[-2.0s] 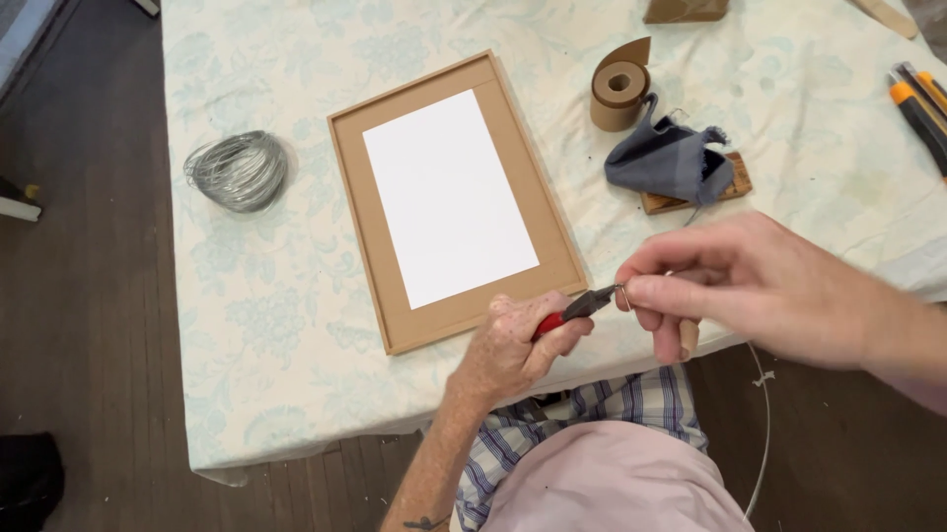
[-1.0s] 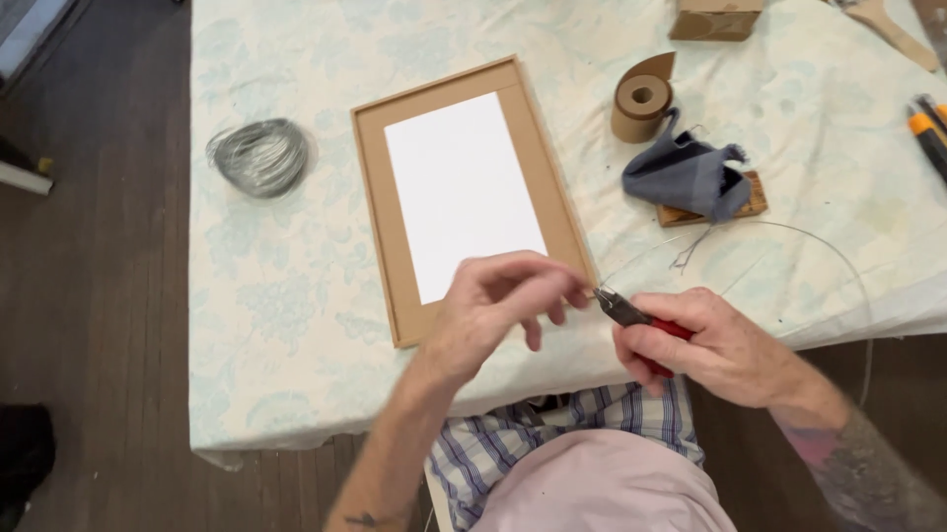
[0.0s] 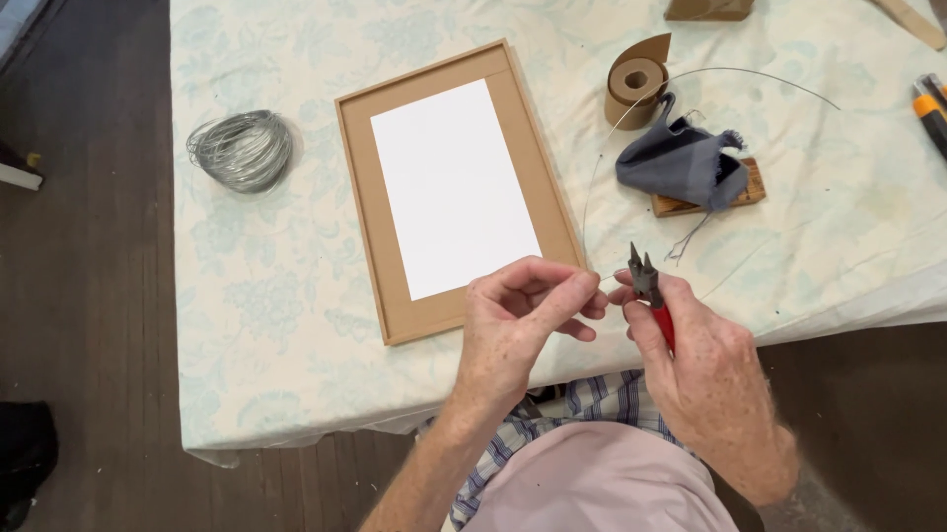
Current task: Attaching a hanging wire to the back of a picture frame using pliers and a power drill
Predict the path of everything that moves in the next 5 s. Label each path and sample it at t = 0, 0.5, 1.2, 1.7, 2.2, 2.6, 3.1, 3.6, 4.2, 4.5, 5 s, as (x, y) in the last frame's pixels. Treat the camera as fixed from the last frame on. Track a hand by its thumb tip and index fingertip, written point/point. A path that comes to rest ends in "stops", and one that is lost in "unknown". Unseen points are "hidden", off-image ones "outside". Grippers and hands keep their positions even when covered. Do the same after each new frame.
small red-handled pliers: (656, 300) (627, 302) (623, 310) (624, 310) (628, 307) (652, 310) (683, 292) (713, 305) (696, 266) (744, 239) (810, 257)
length of thin silver wire: (636, 106) (601, 283) (593, 278) (577, 157) (591, 270) (564, 206) (622, 299) (629, 222) (913, 80) outside outside
left hand: (589, 282)/(595, 287) (602, 290)/(596, 262) (597, 295)/(600, 248) (597, 297)/(589, 260) (603, 294)/(601, 256) (580, 268)/(595, 258) (618, 308)/(619, 290) (656, 321)/(658, 305) (754, 296)/(757, 284) (788, 285)/(784, 259) (780, 278)/(773, 260)
right hand: (627, 311)/(624, 277) (608, 320)/(614, 299) (611, 326)/(627, 321) (618, 338)/(620, 295) (597, 297)/(622, 328) (631, 324)/(612, 305) (632, 294)/(636, 290) (671, 306)/(672, 304) (704, 294)/(699, 283) (757, 257)/(757, 224) outside

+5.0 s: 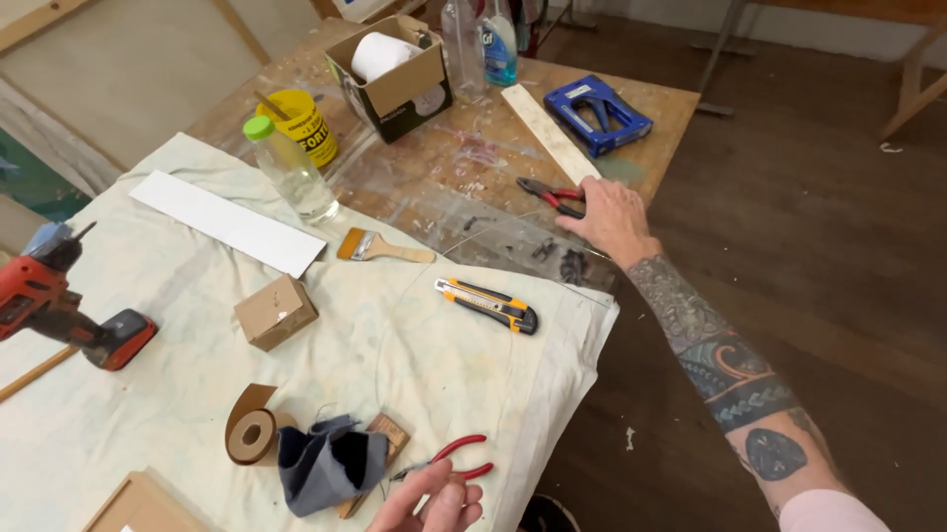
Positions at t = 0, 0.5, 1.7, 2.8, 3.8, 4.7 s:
large red and black pliers: (559, 197) (548, 268) outside outside outside outside
length of thin silver wire: (422, 281) hidden outside outside outside outside
left hand: (459, 486)/(453, 466) (426, 499)/(437, 468) outside outside outside outside
right hand: (560, 219)/(587, 199) (525, 294)/(525, 291) outside outside outside outside

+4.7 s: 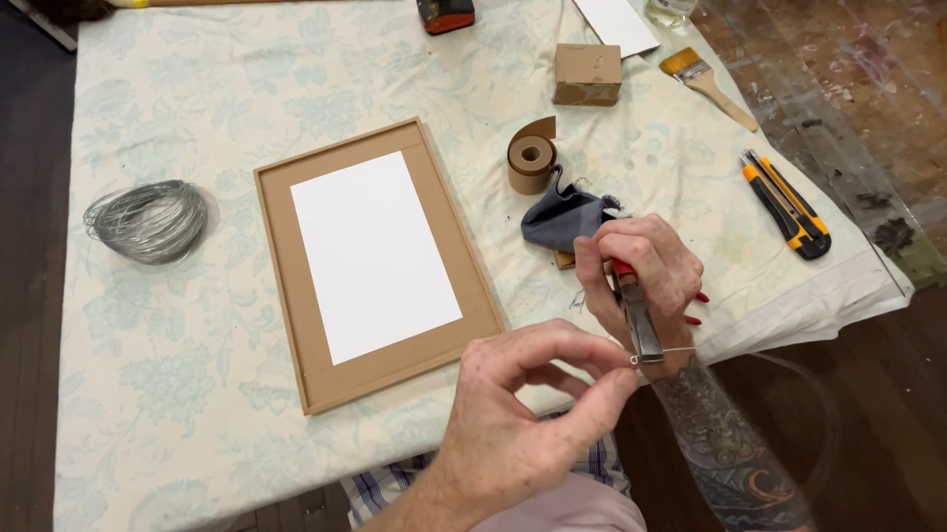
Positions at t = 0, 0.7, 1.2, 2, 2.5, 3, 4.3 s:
large red and black pliers: (632, 296) (626, 304) (620, 313) (596, 332) (707, 196) hidden hidden
length of thin silver wire: (769, 359) (739, 360) (748, 367) (732, 393) hidden hidden (357, 312)
left hand: (627, 371)/(629, 371) (623, 378)/(612, 388) (614, 389)/(610, 398) (624, 415)/(608, 431) (402, 410)/(395, 405) (317, 478)/(331, 478) (281, 398)/(268, 386)
right hand: (581, 238)/(601, 254) (575, 243)/(599, 245) (566, 259)/(585, 258) (551, 289)/(557, 291) (687, 208)/(722, 225) (436, 428)/(422, 403) (326, 362)/(308, 363)

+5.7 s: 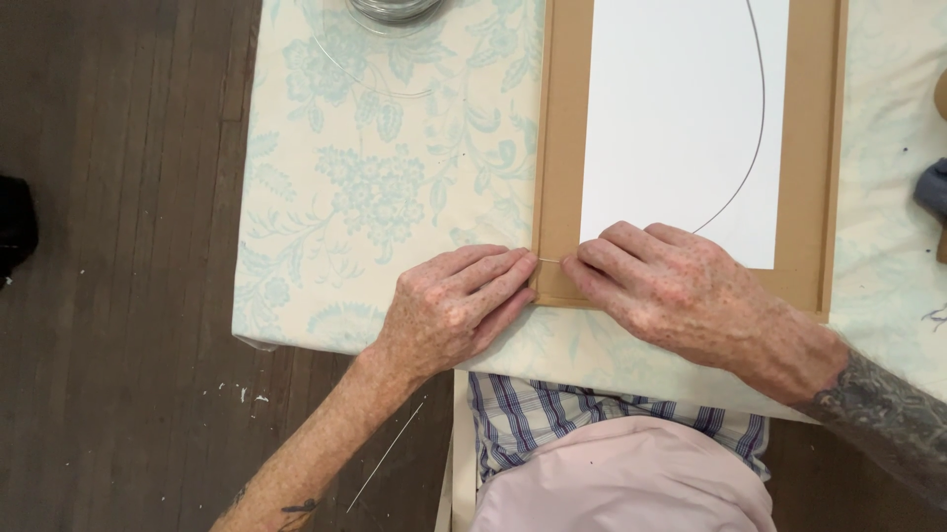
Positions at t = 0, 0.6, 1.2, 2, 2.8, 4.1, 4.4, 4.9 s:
length of thin silver wire: (740, 185) (694, 250) (732, 281) (703, 284) (699, 282) outside outside outside
left hand: (533, 285)/(534, 259) (542, 294)/(539, 262) (540, 294)/(538, 261) (542, 295)/(538, 261) (548, 292)/(543, 261) (928, 321)/outside (929, 349)/outside outside
right hand: (603, 256)/(578, 258) (681, 278)/(655, 247) (830, 279)/(826, 277) (844, 279)/(840, 289) (833, 282)/(873, 291) outside outside (936, 424)/(881, 390)

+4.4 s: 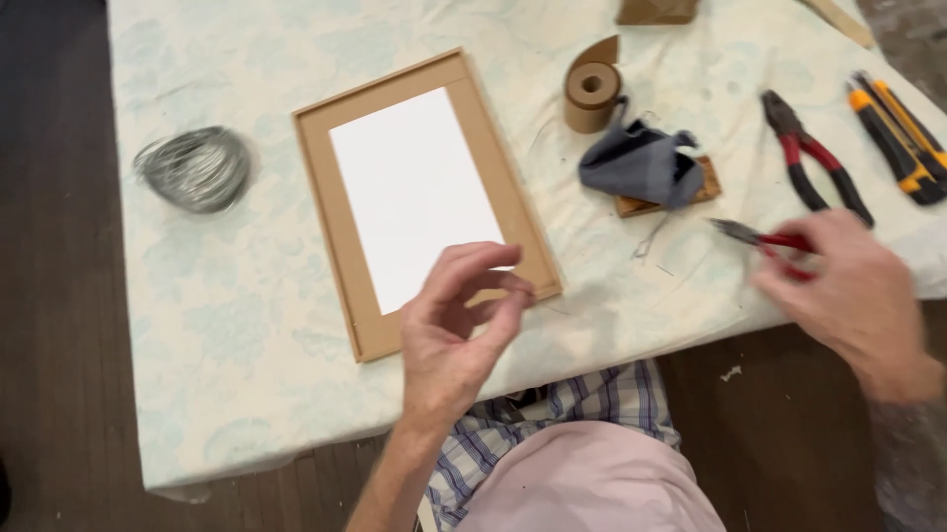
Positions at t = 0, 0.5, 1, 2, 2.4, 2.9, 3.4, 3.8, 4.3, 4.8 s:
small red-handled pliers: (769, 244) (622, 326) (621, 341) (600, 343) (548, 318) (537, 329) (527, 327) (512, 300) (500, 297) (520, 333)
length of thin silver wire: (530, 300) (578, 328) (589, 368) (628, 333) (566, 238) (561, 292) (680, 364) (670, 363) (632, 297) (610, 318)
left hand: (521, 296)/(515, 253) (554, 350)/(556, 293) (567, 374)/(581, 313) (580, 354)/(536, 297) (564, 325)/(574, 331) (556, 344)/(559, 357) (552, 345)/(555, 331) (527, 309)/(533, 315) (516, 306)/(510, 321) (539, 348)/(534, 365)
right hand: (769, 264)/(775, 239) (597, 338)/(575, 330) (600, 363)/(575, 322) (622, 330)/(578, 312) (607, 313)/(598, 238) (552, 284)/(535, 281) (551, 284)/(541, 289) (534, 283)/(526, 274) (544, 291)/(536, 274) (555, 266)/(538, 265)

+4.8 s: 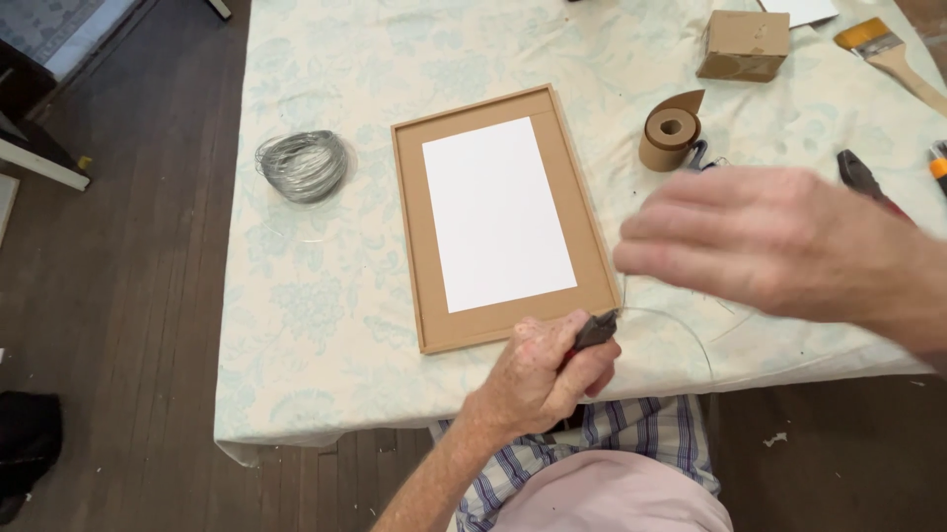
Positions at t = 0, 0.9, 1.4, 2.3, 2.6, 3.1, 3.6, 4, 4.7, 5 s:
small red-handled pliers: (590, 334) (599, 318) (594, 320) (573, 307) (572, 303) (583, 301) (584, 304) (587, 299) (593, 305) (595, 309)
length of thin silver wire: (684, 325) (739, 313) (741, 318) (742, 391) (720, 388) (718, 386) (722, 383) (740, 402) (723, 300) (718, 317)
left hand: (609, 348)/(601, 365) (618, 330)/(600, 344) (613, 331)/(598, 348) (570, 307)/(556, 313) (568, 316)/(580, 326) (581, 315)/(592, 325) (581, 312)/(578, 326) (581, 311)/(586, 321) (585, 321)/(589, 333) (590, 319)/(592, 331)
right hand: (640, 271)/(625, 267) (638, 295)/(635, 289) (631, 291)/(632, 284) (616, 291)/(640, 326) (610, 317)/(598, 285) (618, 300)/(619, 259) (627, 283)/(622, 293) (630, 291)/(627, 256) (631, 308)/(622, 275) (635, 300)/(634, 270)

